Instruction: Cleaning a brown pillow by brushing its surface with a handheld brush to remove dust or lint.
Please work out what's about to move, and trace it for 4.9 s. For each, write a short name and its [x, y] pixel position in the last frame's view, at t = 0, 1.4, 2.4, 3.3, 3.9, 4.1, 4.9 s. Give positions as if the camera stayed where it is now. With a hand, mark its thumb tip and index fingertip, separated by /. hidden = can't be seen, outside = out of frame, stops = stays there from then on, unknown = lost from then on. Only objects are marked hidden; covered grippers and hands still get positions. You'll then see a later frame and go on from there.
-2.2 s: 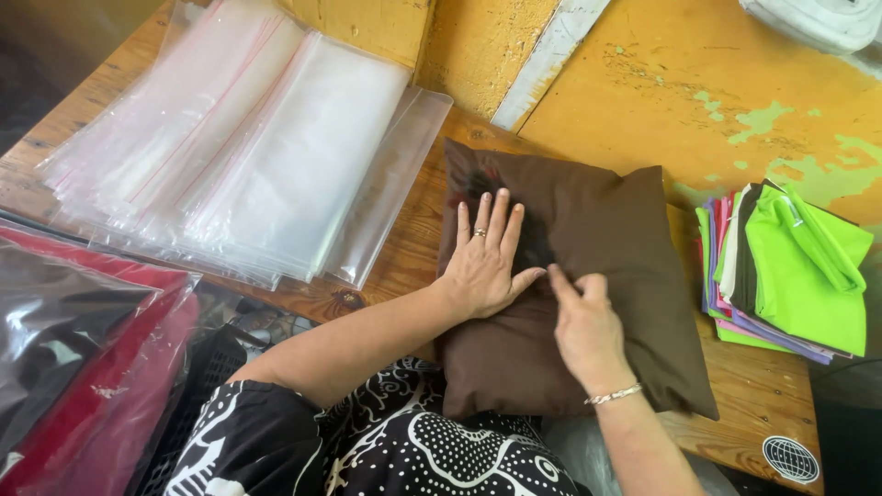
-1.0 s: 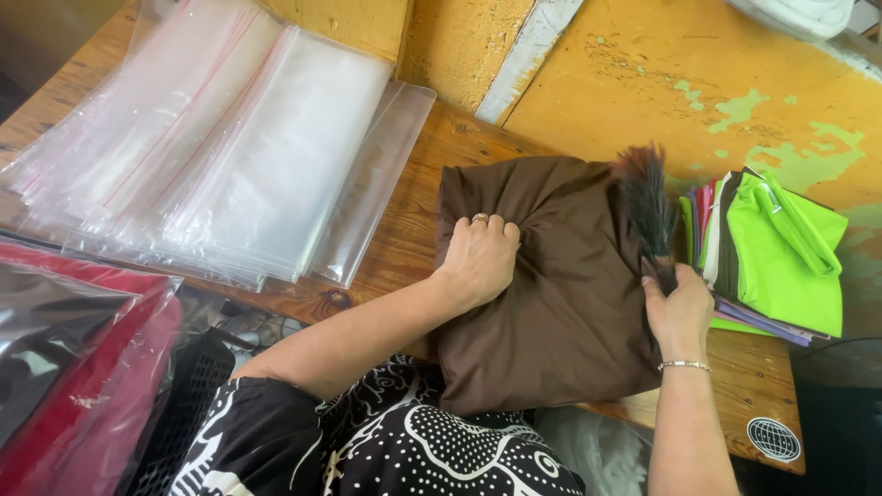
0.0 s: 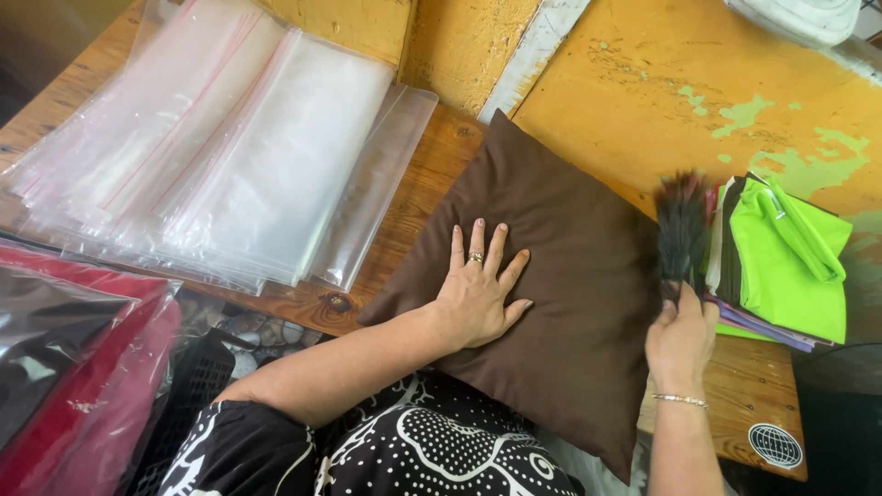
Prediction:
brown pillow: [531, 287] [531, 287] [545, 263] [546, 273] [540, 299] [540, 299] [542, 292]
dark feather brush: [681, 259] [652, 236] [593, 258] [643, 257] [643, 286] [675, 290] [673, 271]
left hand: [530, 304]/[524, 255] [522, 236]/[512, 195] [498, 247]/[488, 232] [506, 247]/[480, 248] [523, 285]/[515, 237] [526, 285]/[515, 232] [520, 281]/[495, 226]
right hand: [670, 306]/[682, 286] [648, 264]/[650, 258] [606, 305]/[609, 281] [646, 284]/[654, 275] [642, 329]/[650, 307] [670, 322]/[677, 305] [667, 323]/[679, 296]

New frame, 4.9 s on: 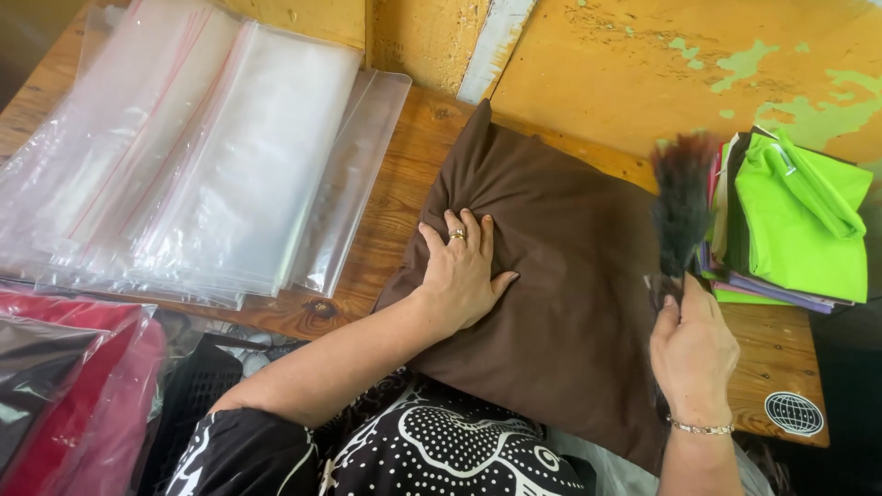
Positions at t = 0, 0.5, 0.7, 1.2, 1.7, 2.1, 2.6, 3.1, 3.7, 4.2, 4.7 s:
brown pillow: [537, 282] [532, 299] [609, 231] [544, 220] [551, 211] [537, 235] [528, 265] [524, 260] [516, 261] stops
dark feather brush: [677, 248] [677, 243] [803, 195] [750, 297] [595, 214] [641, 232] [526, 270] [573, 158] [558, 164] [614, 179] [654, 231]
left hand: [515, 272]/[485, 216] [516, 213]/[480, 197] [543, 158]/[524, 147] [413, 207]/[425, 209] [526, 285]/[516, 221] [502, 284]/[512, 248] [534, 291]/[518, 247] [534, 296]/[527, 239] [535, 293]/[526, 231] stops
right hand: [672, 304]/[684, 274] [659, 250]/[676, 246] [772, 220]/[767, 240] [738, 331]/[745, 326] [613, 245]/[614, 219] [644, 269]/[646, 266] [579, 305]/[560, 261] [594, 196]/[592, 178] [576, 198]/[573, 180] [624, 217]/[622, 205] [664, 261]/[665, 243]

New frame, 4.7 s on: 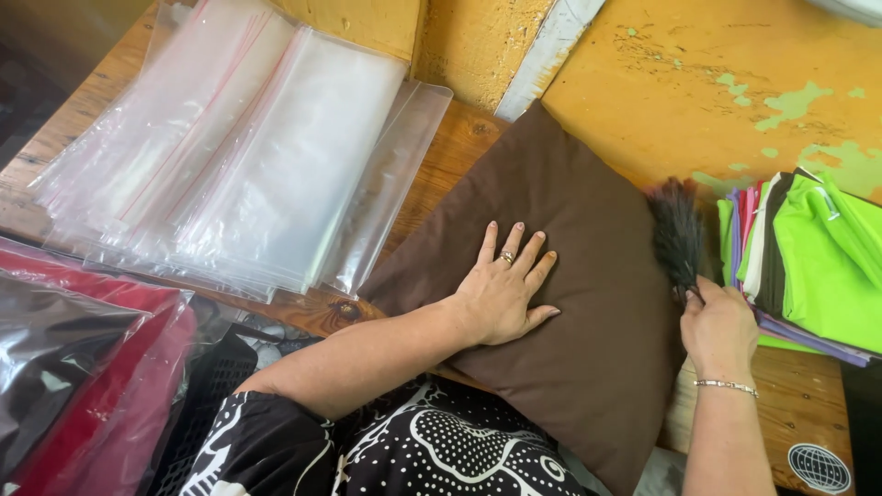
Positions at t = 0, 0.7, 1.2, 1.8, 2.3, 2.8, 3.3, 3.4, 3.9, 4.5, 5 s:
brown pillow: [540, 289] [550, 284] [547, 284] [554, 274] [547, 282] [580, 293] [570, 287] [576, 284] [581, 295] [586, 310] [583, 324]
dark feather brush: [682, 265] [662, 279] [688, 257] [680, 260] [653, 268] [626, 213] [692, 268] [655, 240] [647, 225] [645, 238] [646, 306]
left hand: [558, 310]/[552, 252] [566, 309]/[553, 250] [568, 306]/[551, 241] [558, 270]/[538, 215] [526, 257]/[512, 253] [562, 267]/[540, 229] [548, 288]/[529, 235] [550, 294]/[530, 240] [555, 327]/[531, 292] [515, 329]/[478, 310] [553, 317]/[551, 263]
right hand: [690, 296]/[692, 277] [662, 323]/[668, 296] [681, 296]/[697, 264] [669, 303]/[682, 276] [666, 299]/[677, 298] [628, 242]/[640, 231] [685, 281]/[694, 262] [657, 272]/[666, 245] [653, 240]/[657, 219] [650, 248]/[654, 236] [647, 347]/[657, 316]

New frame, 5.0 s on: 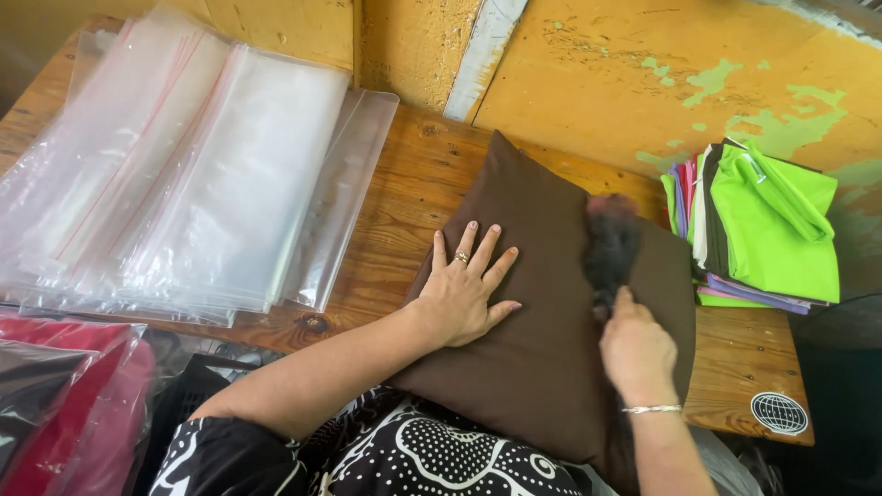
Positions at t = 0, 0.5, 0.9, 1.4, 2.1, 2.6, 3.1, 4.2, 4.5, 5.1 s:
brown pillow: [549, 306] [538, 297] [552, 266] [548, 260] [535, 265] [514, 297] [531, 295] [528, 274] [528, 274] [539, 299]
dark feather brush: [609, 282] [619, 245] [515, 237] [621, 234] [647, 276] [631, 292] [655, 275] [508, 259] [657, 264] [640, 287]
left hand: [520, 303]/[513, 250] [500, 266]/[485, 282] [505, 288]/[484, 236] [504, 291]/[489, 236] [497, 293]/[485, 243] [513, 248]/[489, 202] [500, 234]/[489, 233] [514, 278]/[489, 210] [505, 287]/[481, 228] [496, 310]/[453, 286]
right hand: [614, 321]/[620, 291] [625, 276]/[639, 247] [539, 275]/[534, 242] [617, 261]/[626, 232] [644, 307]/[660, 297] [626, 313]/[636, 291] [646, 299]/[660, 271] [522, 297]/[521, 259] [652, 287]/[662, 261] [639, 316]/[646, 287]

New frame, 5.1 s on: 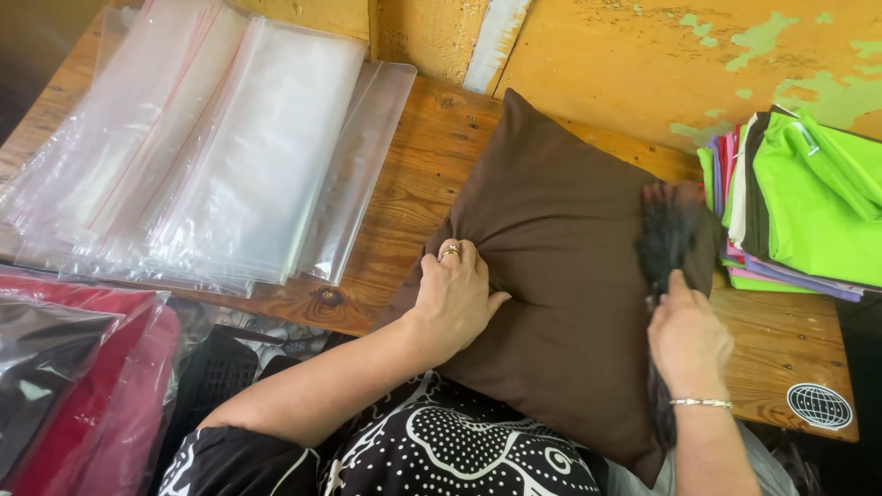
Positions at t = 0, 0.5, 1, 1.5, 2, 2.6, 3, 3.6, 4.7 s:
brown pillow: [554, 282] [549, 281] [565, 234] [575, 234] [579, 264] [586, 259] [571, 261] [573, 261] [550, 276]
dark feather brush: [664, 273] [663, 290] [652, 326] [610, 248] [525, 286] [523, 267] [639, 198] [621, 178] [697, 251]
left hand: [509, 294]/[467, 269] [558, 348]/[544, 270] [540, 230]/[518, 183] [537, 275]/[532, 218] [514, 293]/[520, 244] [551, 308]/[536, 191] [554, 296]/[543, 217] [553, 306]/[534, 228] [543, 247]/[531, 191]
right hand: [661, 303]/[670, 273] [643, 307]/[685, 292] [637, 351]/[634, 350] [620, 287]/[627, 251] [560, 326]/[560, 279] [551, 305]/[548, 266] [645, 209]/[653, 182] [625, 188]/[632, 168] [690, 270]/[705, 241]

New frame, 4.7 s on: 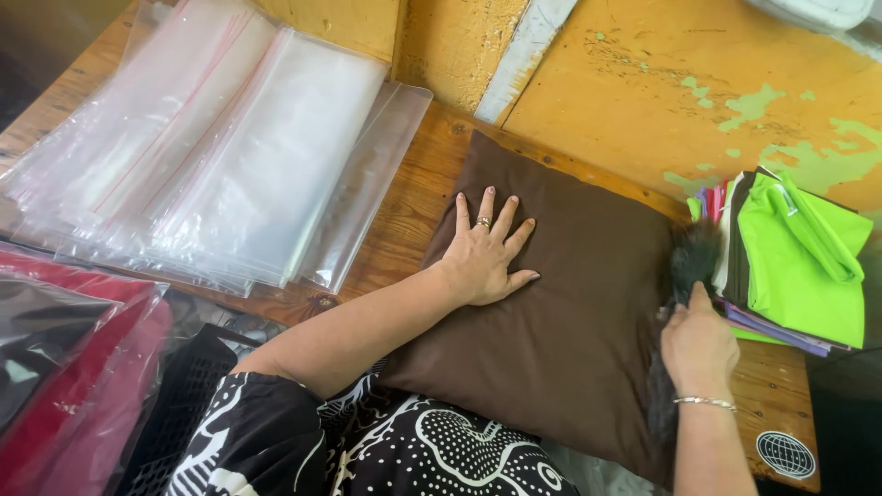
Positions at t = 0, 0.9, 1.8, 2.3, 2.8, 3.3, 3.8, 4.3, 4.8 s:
brown pillow: [544, 303] [568, 282] [596, 302] [555, 325] [522, 321] [552, 327] [555, 322] [555, 327] [536, 333]
dark feather brush: [684, 292] [667, 232] [637, 244] [573, 263] [652, 324] [562, 274] [596, 270] [556, 319] [621, 334]
left hand: [539, 274]/[532, 219] [538, 256]/[516, 253] [543, 271]/[533, 225] [519, 275]/[534, 233] [530, 288]/[520, 220] [558, 326]/[550, 265] [555, 312]/[546, 245] [545, 306]/[545, 243] [522, 287]/[523, 286]
right hand: [676, 309]/[691, 283] [664, 268]/[690, 241] [642, 265]/[647, 241] [602, 301]/[601, 265] [650, 347]/[664, 328] [584, 304]/[577, 274] [606, 313]/[610, 281] [575, 363]/[584, 327] [626, 373]/[640, 338]

